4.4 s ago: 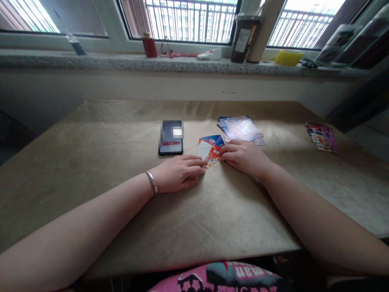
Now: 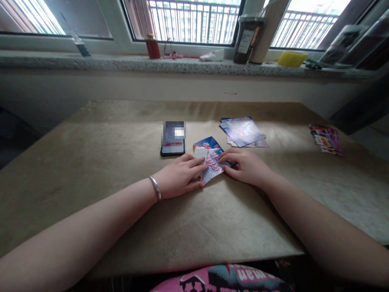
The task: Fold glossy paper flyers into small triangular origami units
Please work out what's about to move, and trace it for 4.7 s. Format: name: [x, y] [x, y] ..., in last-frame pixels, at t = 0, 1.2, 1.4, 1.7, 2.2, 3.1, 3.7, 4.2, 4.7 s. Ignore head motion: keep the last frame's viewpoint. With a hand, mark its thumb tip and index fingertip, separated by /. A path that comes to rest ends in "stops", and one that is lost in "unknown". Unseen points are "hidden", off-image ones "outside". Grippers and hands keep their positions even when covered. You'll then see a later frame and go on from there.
left hand: [203, 184]/[209, 167] [199, 170]/[205, 149] [196, 163]/[203, 149] [195, 164]/[200, 160] [192, 165]/[196, 162] [185, 168]/[183, 171] [187, 161]/[186, 154] [193, 166]/[206, 163] [191, 166]/[197, 164]
right hand: [224, 167]/[219, 165] [221, 174]/[212, 164] [224, 170]/[215, 161] [224, 170]/[216, 161] [231, 170]/[220, 162] [233, 166]/[229, 170] [222, 162]/[222, 153] [218, 162]/[210, 162] [226, 164]/[218, 168]

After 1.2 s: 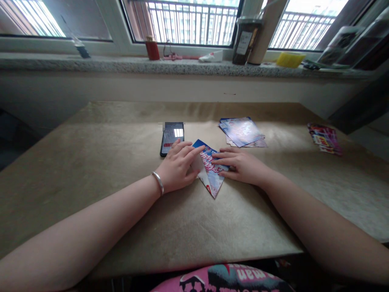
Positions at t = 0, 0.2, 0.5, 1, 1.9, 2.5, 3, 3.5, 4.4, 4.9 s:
blue glossy folded paper flyer: [210, 165] [210, 162] [209, 161] [211, 160] [207, 156] [207, 154] stops
left hand: [198, 170]/[204, 150] [195, 163]/[202, 149] [195, 163]/[199, 160] [192, 165]/[195, 162] [185, 168]/[183, 171] [187, 161]/[186, 154] [193, 166]/[205, 163] [190, 166]/[196, 164] [189, 161]/[190, 158] [188, 160]/[194, 148]
right hand: [220, 173]/[211, 164] [222, 170]/[214, 161] [223, 170]/[215, 160] [229, 170]/[219, 162] [231, 165]/[227, 169] [220, 162]/[220, 153] [216, 162]/[209, 162] [225, 164]/[217, 167] [223, 162]/[222, 154] [228, 158]/[222, 150]

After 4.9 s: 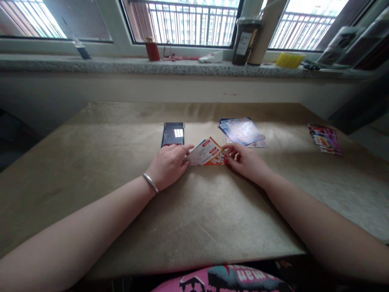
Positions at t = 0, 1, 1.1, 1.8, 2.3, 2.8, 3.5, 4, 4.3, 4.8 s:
left hand: [187, 161]/[193, 149] [200, 181]/[199, 174] [200, 181]/[201, 175] [195, 177]/[193, 175] [202, 173]/[196, 178] [199, 171]/[194, 176] [196, 168]/[189, 170] [198, 170]/[197, 171] [198, 173]/[196, 172] [198, 172]/[200, 169]
right hand: [227, 158]/[221, 150] [226, 174]/[222, 175] [225, 175]/[221, 175] [220, 173]/[220, 176] [216, 172]/[216, 174] [218, 172]/[217, 175] [217, 172]/[210, 172] [219, 168]/[212, 168] stops

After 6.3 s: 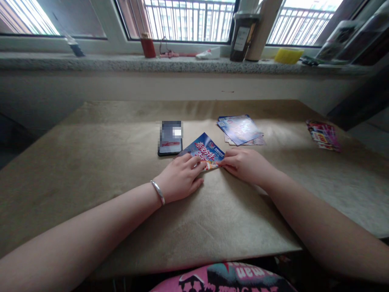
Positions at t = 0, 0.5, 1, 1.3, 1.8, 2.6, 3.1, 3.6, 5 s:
left hand: [204, 181]/[206, 165] [204, 183]/[208, 168] [204, 185]/[212, 169] stops
right hand: [223, 166]/[220, 168] [223, 166]/[219, 168] [221, 168]/[216, 172] [221, 169]/[214, 172] [218, 170]/[216, 172] [230, 165]/[226, 169] [237, 163]/[233, 167] [241, 161]/[237, 167] [236, 161]/[233, 161]

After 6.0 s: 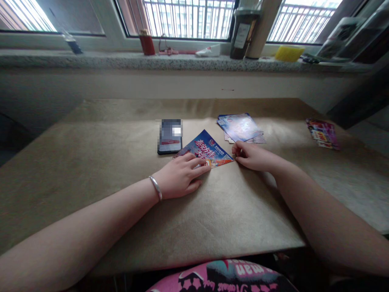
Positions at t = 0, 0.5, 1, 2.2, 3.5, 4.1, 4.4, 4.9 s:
left hand: [202, 182]/[211, 168] [202, 181]/[211, 168] [201, 179]/[211, 170] [199, 179]/[201, 177] [190, 177]/[190, 180] [194, 176]/[193, 177] [196, 175]/[199, 171] [198, 173]/[209, 174]
right hand: [237, 158]/[234, 155] [225, 162]/[222, 163] [216, 168]/[210, 172] [218, 171]/[214, 172] [218, 172]/[209, 173] [229, 166]/[224, 171] [234, 162]/[230, 168] [231, 155]/[220, 149]

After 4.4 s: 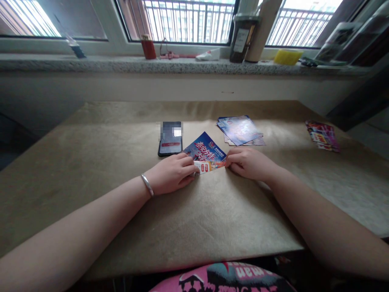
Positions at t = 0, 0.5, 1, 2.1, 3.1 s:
blue glossy folded paper flyer: [205, 152] [210, 155] [218, 166] [210, 153] [211, 155]
left hand: [194, 176]/[197, 173] [196, 175]/[207, 175] [198, 178]/[210, 181] [195, 172]/[202, 161] [195, 174]/[202, 164]
right hand: [232, 164]/[228, 170] [229, 157]/[218, 151] [227, 156]/[219, 150] [226, 151]/[220, 148] [220, 167]/[219, 169]

